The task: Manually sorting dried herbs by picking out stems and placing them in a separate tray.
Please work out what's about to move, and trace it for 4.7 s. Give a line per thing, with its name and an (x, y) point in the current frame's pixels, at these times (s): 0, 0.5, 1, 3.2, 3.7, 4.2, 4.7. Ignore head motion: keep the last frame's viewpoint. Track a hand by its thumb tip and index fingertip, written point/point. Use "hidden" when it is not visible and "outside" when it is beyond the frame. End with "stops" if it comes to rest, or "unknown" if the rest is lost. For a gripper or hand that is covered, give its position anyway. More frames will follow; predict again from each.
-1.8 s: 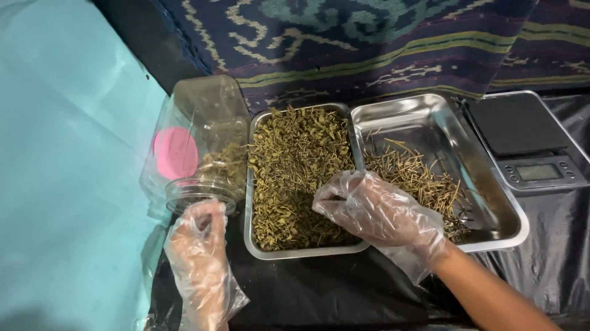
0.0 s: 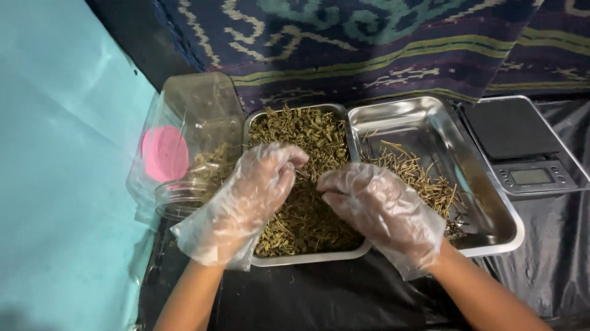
left hand: (294, 166)/(301, 162) (277, 151)/(287, 155) (251, 169)/(278, 151) (259, 167)/(276, 154) (295, 184)/(305, 166) (264, 177)/(278, 158) (301, 188)/(306, 168)
right hand: (357, 171)/(322, 181) (319, 205)/(313, 198) (431, 116)/(402, 134) (388, 175)/(368, 167) (370, 166)/(358, 171) (349, 185)/(350, 179) (441, 121)/(385, 145)

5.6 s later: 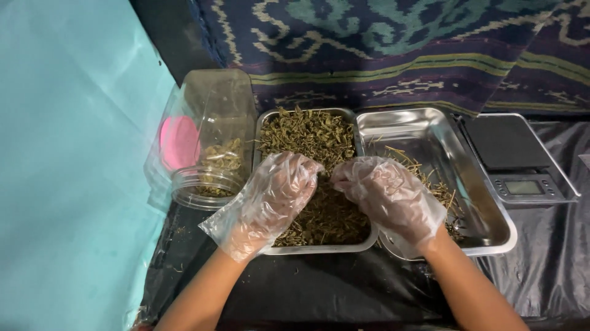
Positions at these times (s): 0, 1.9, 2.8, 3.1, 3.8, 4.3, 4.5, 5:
thin dried herb stem: hidden hidden hidden hidden (339, 185) (349, 177) (349, 178) (360, 174)
left hand: (323, 190)/(311, 172) (301, 192)/(315, 177) (318, 174)/(310, 174) (312, 175)/(306, 176) (325, 188)/(327, 185) (329, 185)/(332, 181) (334, 185)/(335, 179) (326, 176)/(325, 174)
right hand: (367, 170)/(338, 165) (388, 175)/(368, 164) (378, 138)/(352, 145) (378, 131)/(356, 138) (382, 148)/(355, 158) (382, 155)/(363, 160) (373, 160)/(362, 159) (390, 155)/(395, 136)

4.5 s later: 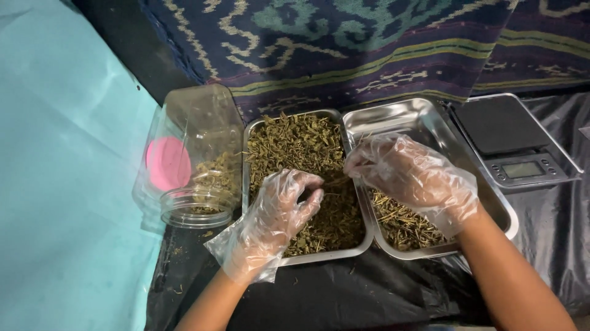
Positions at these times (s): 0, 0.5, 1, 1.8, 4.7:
left hand: (321, 190)/(322, 183) (313, 182)/(312, 180) (300, 173)/(301, 171) (298, 174)/(298, 173) (303, 179)/(307, 172)
right hand: (359, 159)/(350, 159) (376, 152)/(377, 133) (383, 155)/(353, 157) (391, 143)/(355, 148) (400, 154)/(357, 170)

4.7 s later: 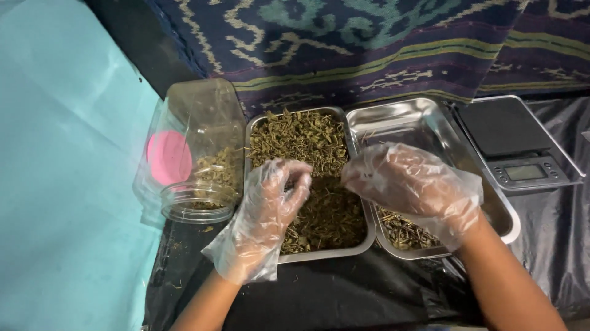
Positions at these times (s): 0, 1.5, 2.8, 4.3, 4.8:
left hand: (307, 177)/(312, 169) (292, 166)/(295, 163) (294, 169)/(298, 164) (306, 181)/(306, 174) (321, 180)/(309, 185)
right hand: (405, 155)/(361, 170) (354, 179)/(352, 174) (372, 183)/(374, 176) (353, 144)/(331, 150) (332, 169)/(325, 173)

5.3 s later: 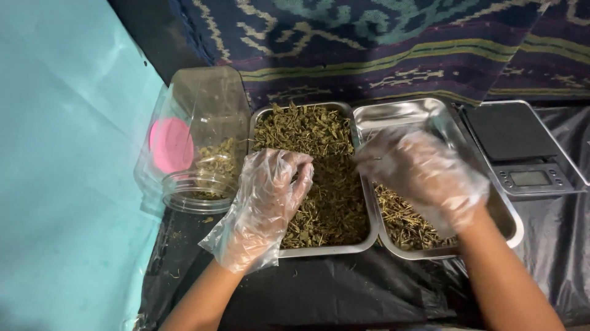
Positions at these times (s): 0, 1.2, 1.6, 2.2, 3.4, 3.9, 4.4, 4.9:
left hand: (309, 163)/(308, 163) (300, 159)/(302, 156) (300, 159)/(303, 156) (301, 162)/(305, 157) (300, 163)/(305, 157) (316, 179)/(318, 176) (301, 204)/(301, 196) (210, 200)/(207, 200)
right hand: (356, 167)/(357, 156) (382, 157)/(343, 159) (377, 154)/(347, 155) (453, 144)/(400, 135) (330, 237)/(314, 222) (353, 185)/(331, 183) (370, 155)/(340, 179) (358, 159)/(345, 169)

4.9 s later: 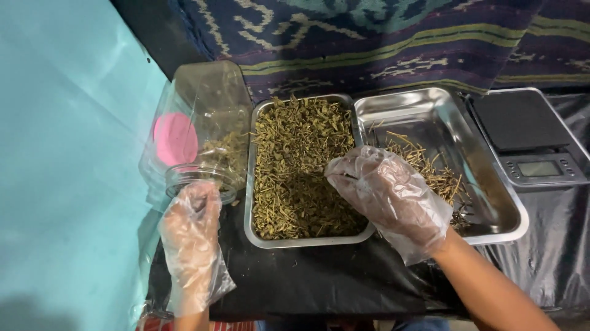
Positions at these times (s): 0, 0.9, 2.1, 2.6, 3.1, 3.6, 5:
left hand: (211, 190)/(208, 190) (281, 209)/(282, 206) (283, 172)/(301, 153) (294, 162)/(311, 147) (307, 157)/(307, 147) (319, 163)/(315, 154) (308, 160)/(304, 154)
right hand: (355, 150)/(340, 159) (370, 165)/(335, 172) (370, 163)/(359, 154) (334, 226)/(315, 171) (328, 171)/(325, 158) (334, 178)/(333, 165) (401, 136)/(380, 122)

